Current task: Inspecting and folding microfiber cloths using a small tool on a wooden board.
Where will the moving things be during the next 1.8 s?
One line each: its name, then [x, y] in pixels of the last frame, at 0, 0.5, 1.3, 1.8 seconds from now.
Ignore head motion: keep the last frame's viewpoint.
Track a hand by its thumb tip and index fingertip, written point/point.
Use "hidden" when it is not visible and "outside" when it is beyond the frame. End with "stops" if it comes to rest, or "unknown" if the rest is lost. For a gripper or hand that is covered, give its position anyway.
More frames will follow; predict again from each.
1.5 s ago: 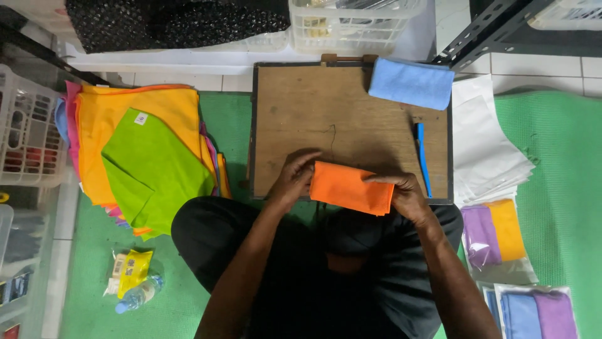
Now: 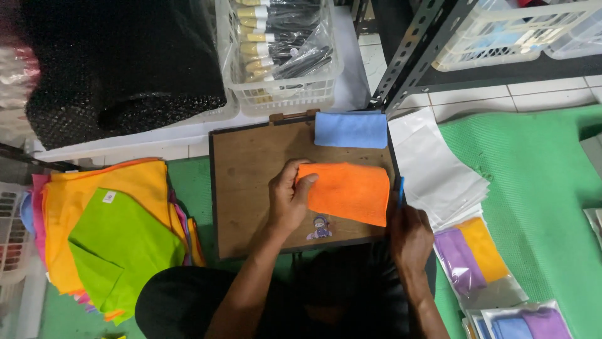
orange folded microfiber cloth: [344, 192] [365, 171] [358, 164] [355, 161]
thin blue tool: [402, 198] [345, 220] stops
left hand: [315, 174]/[313, 167] [334, 153]/[334, 149] [334, 153]/[323, 143] [343, 169]/[338, 145]
right hand: [397, 212]/[402, 209] [377, 224]/[373, 225] [378, 163]/[393, 173] [368, 175]/[373, 154]

